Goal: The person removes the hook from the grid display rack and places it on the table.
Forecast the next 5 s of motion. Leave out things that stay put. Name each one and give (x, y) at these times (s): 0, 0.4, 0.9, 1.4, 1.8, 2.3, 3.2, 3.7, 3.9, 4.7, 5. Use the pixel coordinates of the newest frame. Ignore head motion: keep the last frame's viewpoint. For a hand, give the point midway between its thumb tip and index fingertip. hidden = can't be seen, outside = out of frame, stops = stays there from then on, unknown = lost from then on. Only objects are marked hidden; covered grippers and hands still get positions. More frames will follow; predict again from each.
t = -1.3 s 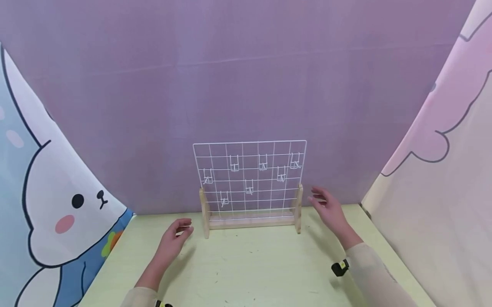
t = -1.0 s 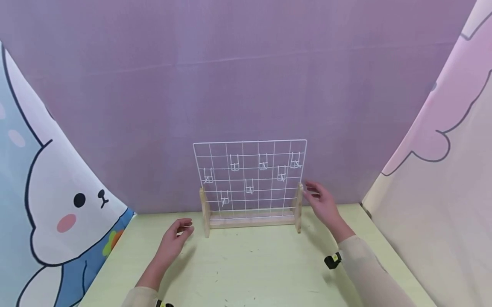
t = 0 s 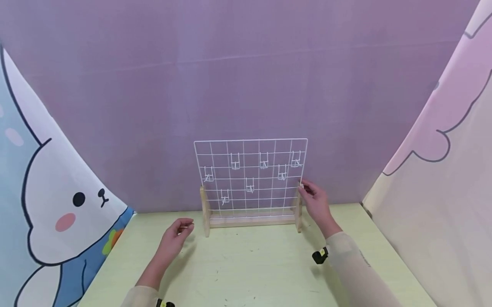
white wire hook: (225, 198) (225, 198) (225, 198) (225, 198) (225, 198) (225, 197) (223, 192) (224, 195) (223, 199) (222, 211) (221, 218)
left hand: (191, 223) (201, 218) (215, 211) (221, 206) (222, 205) (224, 205) (219, 200) (219, 200) (218, 203) (214, 214) (214, 218)

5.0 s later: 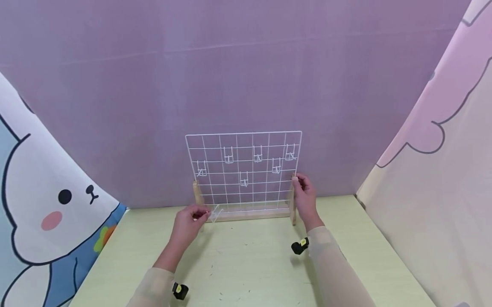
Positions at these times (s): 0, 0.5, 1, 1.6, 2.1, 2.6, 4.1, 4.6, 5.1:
white wire hook: (215, 213) (214, 221) (213, 226) (212, 231) (211, 233) stops
left hand: (208, 214) (206, 221) (206, 225) (206, 229) (206, 230) (206, 230) (196, 183) (198, 174) (200, 175)

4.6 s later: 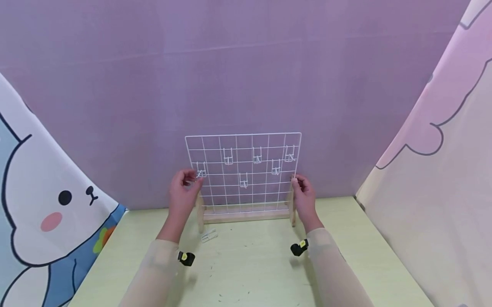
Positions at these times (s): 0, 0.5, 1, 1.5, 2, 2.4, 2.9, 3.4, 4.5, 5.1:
white wire hook: (201, 171) (201, 171) (203, 170) (201, 166) (203, 171) (210, 183) (215, 192) (222, 204) (226, 216) (227, 225)
left hand: (198, 175) (200, 176) (198, 174) (195, 170) (197, 174) (203, 185) (209, 194) (216, 205) (220, 218) (221, 224)

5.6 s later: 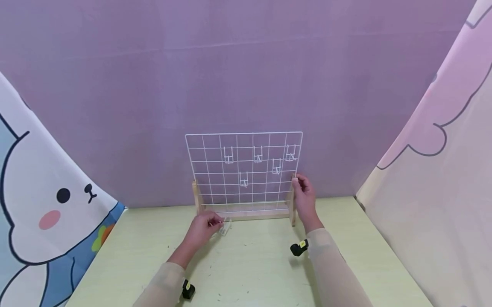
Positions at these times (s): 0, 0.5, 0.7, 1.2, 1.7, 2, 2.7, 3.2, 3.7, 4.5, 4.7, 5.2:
left hand: (221, 225) (222, 226) (222, 227) (221, 223) (223, 206) (223, 187) (227, 165) (229, 163) (230, 163) (228, 158) (228, 158) (225, 164)

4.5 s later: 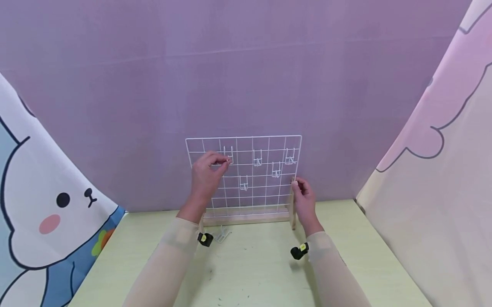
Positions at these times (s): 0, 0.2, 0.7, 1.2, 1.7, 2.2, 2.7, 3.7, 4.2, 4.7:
white wire hook: (228, 155) (228, 155) (227, 162) (226, 175) (228, 189) (231, 199) (233, 205) (238, 219) (238, 229) (238, 236)
left hand: (228, 161) (228, 161) (226, 167) (223, 179) (222, 193) (226, 204) (228, 209) (233, 223) (234, 229) (234, 233)

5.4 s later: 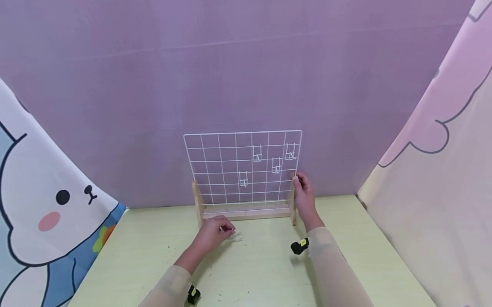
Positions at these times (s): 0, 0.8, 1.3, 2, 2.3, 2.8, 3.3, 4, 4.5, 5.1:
left hand: (232, 232) (231, 233) (235, 227) (237, 210) (238, 203) (240, 191) (244, 188) (247, 188) (246, 187) (244, 182)

